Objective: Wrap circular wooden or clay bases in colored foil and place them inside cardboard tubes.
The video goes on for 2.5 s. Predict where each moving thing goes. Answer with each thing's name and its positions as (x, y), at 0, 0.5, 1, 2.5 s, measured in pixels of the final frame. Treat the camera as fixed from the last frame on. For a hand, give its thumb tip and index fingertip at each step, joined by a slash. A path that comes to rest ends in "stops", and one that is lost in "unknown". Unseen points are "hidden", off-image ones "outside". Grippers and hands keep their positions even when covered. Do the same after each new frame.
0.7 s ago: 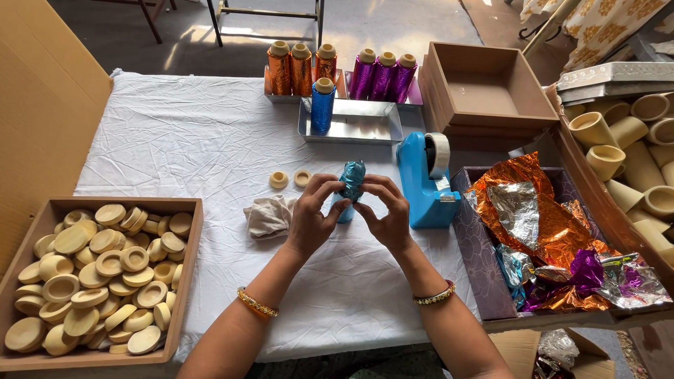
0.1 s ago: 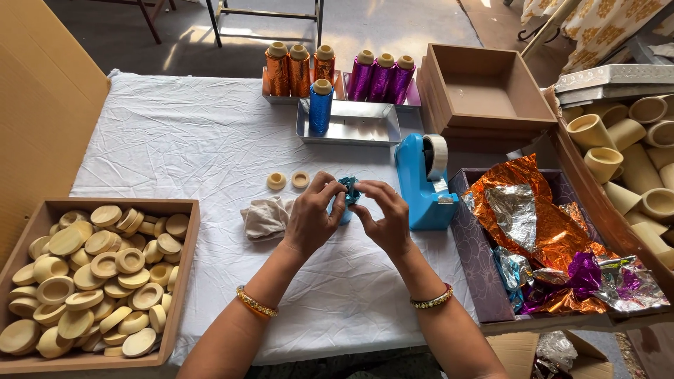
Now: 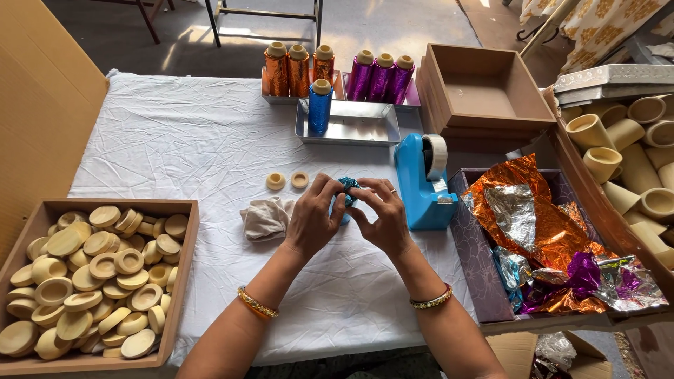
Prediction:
light blue foil-wrapped tube: (343, 201) (343, 202) (344, 199) (351, 156)
left hand: (345, 195)/(341, 191) (348, 196)/(343, 186) (355, 201)/(345, 195) (319, 196)/(300, 153)
right hand: (346, 207)/(352, 189) (344, 208)/(350, 185) (341, 206)/(355, 190) (346, 163)/(364, 127)

